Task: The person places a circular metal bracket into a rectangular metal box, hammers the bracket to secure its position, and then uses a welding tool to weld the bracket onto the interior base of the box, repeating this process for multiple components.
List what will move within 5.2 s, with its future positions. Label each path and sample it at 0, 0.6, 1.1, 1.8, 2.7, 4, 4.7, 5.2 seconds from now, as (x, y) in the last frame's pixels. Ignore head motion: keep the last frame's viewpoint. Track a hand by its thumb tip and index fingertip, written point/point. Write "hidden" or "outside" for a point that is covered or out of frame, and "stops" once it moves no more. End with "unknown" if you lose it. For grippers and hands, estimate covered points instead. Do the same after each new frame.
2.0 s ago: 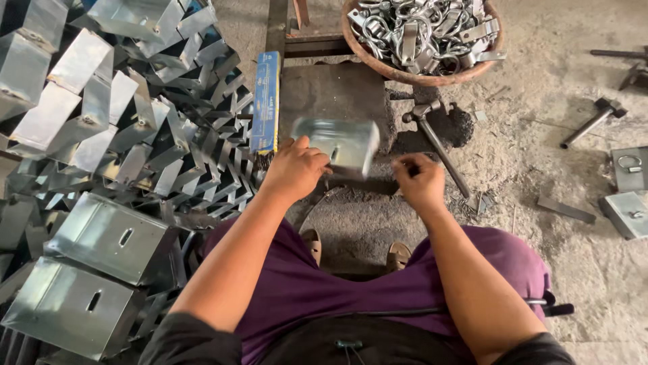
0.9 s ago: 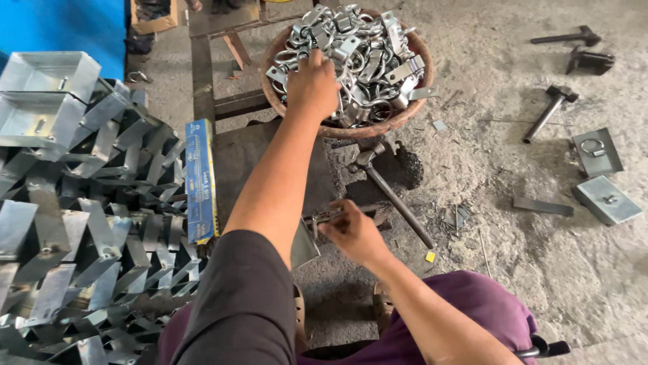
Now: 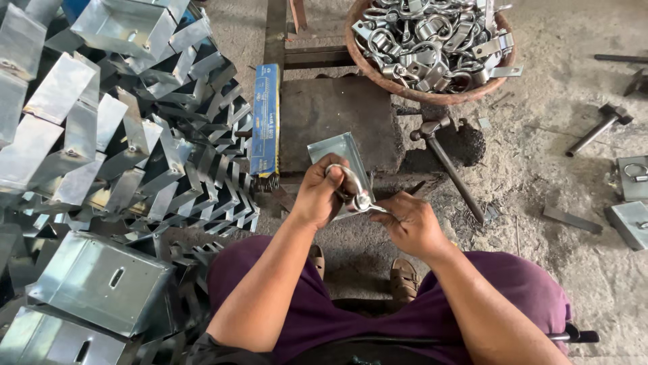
metal ring bracket: (354, 195) (349, 211) (292, 168) (304, 162) (310, 164) (301, 166) (297, 160) (293, 146)
ball-peen hammer: (449, 165) (449, 165) (456, 147) (371, 117) (303, 154) (444, 153) (447, 160) (455, 151)
left hand: (338, 167)/(348, 168) (355, 223)/(335, 202) (284, 166)/(284, 173) (303, 165)/(295, 174) (306, 173)/(298, 172) (294, 165)/(283, 151) (313, 165)/(299, 162) (282, 125)/(283, 123)
right hand: (379, 213)/(374, 210) (371, 222)/(374, 221) (461, 177)/(480, 163) (361, 192)/(368, 174) (340, 191)/(345, 157) (451, 195)/(459, 180) (450, 196)/(455, 185) (434, 197)/(441, 184)

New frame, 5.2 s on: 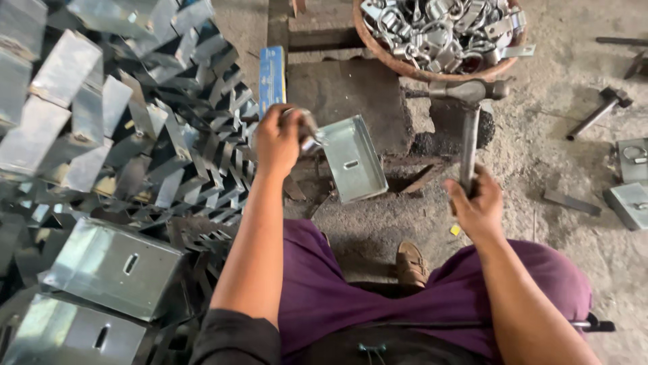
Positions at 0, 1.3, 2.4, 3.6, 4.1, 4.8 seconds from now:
slotted rectangular metal box: (352, 159) (352, 159) (358, 173) (341, 122) (333, 124) (336, 130)
metal ring bracket: (307, 134) (357, 146) (360, 157) (355, 126) (331, 125) (333, 120)
ball-peen hammer: (469, 137) (372, 192) (478, 181) (412, 143) (460, 149) (477, 147)
left hand: (297, 113)/(297, 111) (359, 125)/(354, 124) (357, 139)/(353, 127) (319, 110)/(326, 104) (331, 179)/(326, 168) (332, 118)/(331, 112)
right hand: (447, 184)/(453, 171) (414, 219)/(418, 208) (462, 200)/(471, 199) (410, 183)/(413, 164) (461, 182)/(461, 162) (571, 214)/(583, 193)

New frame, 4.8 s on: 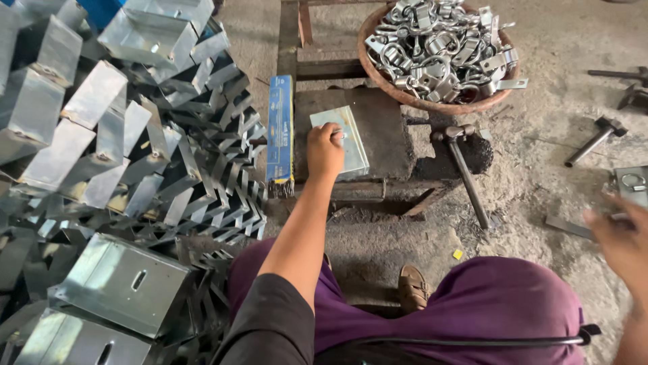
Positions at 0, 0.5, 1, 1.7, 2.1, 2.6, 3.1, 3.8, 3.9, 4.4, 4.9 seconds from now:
slotted rectangular metal box: (342, 143) (348, 141) (348, 138) (341, 136) (340, 135) (341, 135) (342, 132) (339, 130) (340, 127) (341, 132) (341, 133)
metal ring bracket: (340, 135) (344, 134) (345, 132) (339, 130) (338, 129) (340, 128) (342, 125) (339, 122) (339, 120) hidden hidden
welding electrode holder with cable: (589, 333) hidden hidden (478, 185) (460, 197) (454, 193) (451, 193) (476, 187) (462, 190) (440, 195) (440, 196)
left hand: (339, 132)/(338, 127) (345, 134)/(339, 128) (338, 132)/(341, 125) (332, 129)/(331, 125) (332, 128)/(331, 124) (333, 127)/(331, 123) (334, 126)/(332, 121) (330, 121)/(329, 118) (330, 122)/(328, 118) (329, 126)/(328, 122) (327, 129)/(329, 125)
right hand: (576, 220)/(587, 199) (543, 314)/(543, 295) (561, 264)/(586, 251) (445, 194)/(479, 177) (431, 204)/(458, 192) (427, 202)/(448, 182) (424, 203)/(446, 182) (451, 184)/(472, 182) (434, 196)/(462, 188) (415, 202)/(437, 188) (415, 203)/(437, 186)

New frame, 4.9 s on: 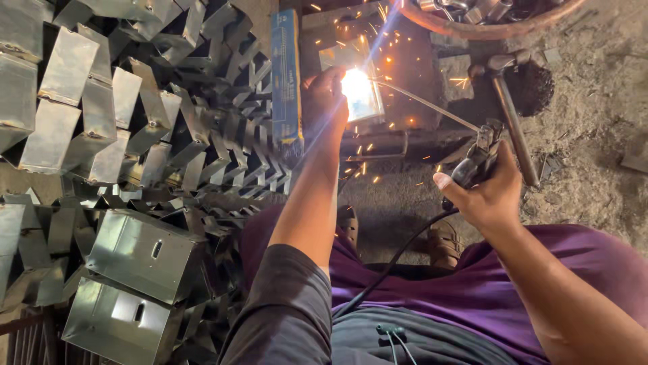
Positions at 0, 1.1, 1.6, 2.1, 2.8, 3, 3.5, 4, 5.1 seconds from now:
slotted rectangular metal box: (354, 83) (351, 87) (351, 88) (350, 86) (348, 102) (343, 99) (347, 114) (362, 120) (368, 100)
metal ring bracket: hidden hidden hidden (349, 84) (346, 97) (346, 97) (346, 127) (361, 111) hidden
welding electrode holder with cable: (473, 165) (478, 160) (476, 162) (500, 154) (541, 146) (546, 151) (585, 158) (539, 156) (517, 150)
left hand: (338, 79)/(340, 74) (341, 81)/(336, 80) (332, 95)/(340, 81) (339, 79)/(333, 77) (391, 128)/(328, 117) (378, 123)/(325, 109) (317, 153)/(370, 137) (328, 154)/(324, 92) (325, 143)/(311, 77)
right hand: (439, 175)/(470, 152) (440, 171)/(470, 152) (440, 172)/(471, 156) (463, 160)/(494, 149) (508, 146)/(541, 124) (519, 149)/(550, 126) (574, 145)/(598, 126) (515, 152)/(537, 133) (493, 155)/(511, 137)

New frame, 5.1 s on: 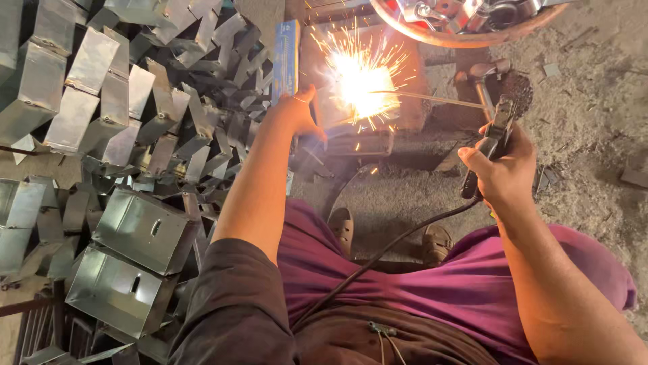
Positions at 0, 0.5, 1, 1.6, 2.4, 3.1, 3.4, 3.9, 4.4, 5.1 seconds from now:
slotted rectangular metal box: (357, 101) (358, 104) (357, 100) (358, 94) (340, 104) stops
welding electrode holder with cable: (488, 147) (489, 145) (495, 145) (499, 146) (372, 233) (364, 210) (361, 212) (362, 216) (369, 209) (369, 212)
left hand: (319, 142)/(310, 81) (322, 143)/(311, 81) (322, 142)/(312, 81) (332, 131)/(308, 67) (271, 121)/(254, 117) (268, 123)/(257, 118) (274, 122)/(263, 116) (277, 120)/(264, 117) (276, 119)/(265, 114) (278, 117)/(268, 112)
right hand: (466, 151)/(483, 134) (468, 149)/(483, 133) (476, 146)/(489, 133) (486, 135)/(503, 125) (360, 241)/(360, 200) (354, 228)/(354, 185) (353, 227)/(351, 186) (353, 231)/(348, 190) (363, 225)/(357, 184) (360, 227)/(358, 185)

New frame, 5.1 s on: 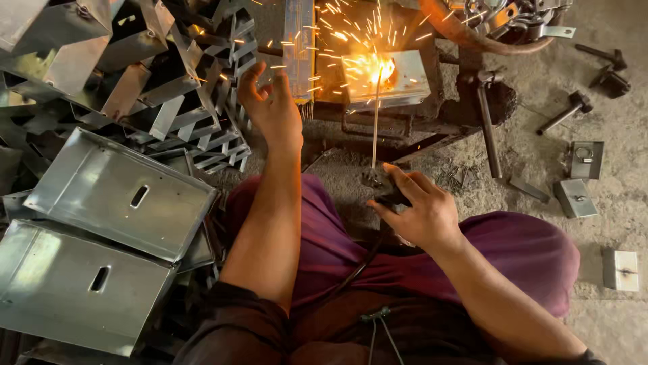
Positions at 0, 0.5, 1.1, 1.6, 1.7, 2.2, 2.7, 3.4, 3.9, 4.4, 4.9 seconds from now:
slotted rectangular metal box: (386, 78) (386, 78) (386, 78) (386, 78) (386, 78) (397, 107) (487, 180) (628, 280) hidden hidden hidden
metal ring bracket: (385, 71) (385, 71) (385, 71) (385, 71) (385, 71) (391, 99) (488, 188) (629, 280) hidden hidden hidden
welding electrode holder with cable: (390, 190) (387, 188) (389, 186) (539, 168) (562, 181) (489, 278) (464, 271) hidden hidden hidden (532, 308)
slotted rectangular metal box: (124, 195) (124, 195) (124, 195) (124, 195) (124, 195) hidden hidden hidden (129, 214) (58, 235) (397, 173)
left hand: (279, 73)/(263, 63) (278, 76)/(259, 65) (277, 76)/(259, 67) (282, 84)/(262, 71) (305, 92)/(286, 69) (343, 134)/(355, 72) (472, 189)/(525, 149) (259, 154)/(235, 122) (104, 165)/(56, 157) (92, 169)/(58, 178) (375, 162)/(365, 163)
right hand: (370, 205)/(387, 162) (368, 204)/(383, 163) (368, 203)/(385, 160) (525, 160)/(543, 144) (584, 167)/(587, 161) (484, 279)/(486, 268) (465, 261)/(463, 282) (516, 214)/(507, 224) (441, 150)/(443, 160) (426, 153)/(426, 159) (437, 166)/(436, 172)

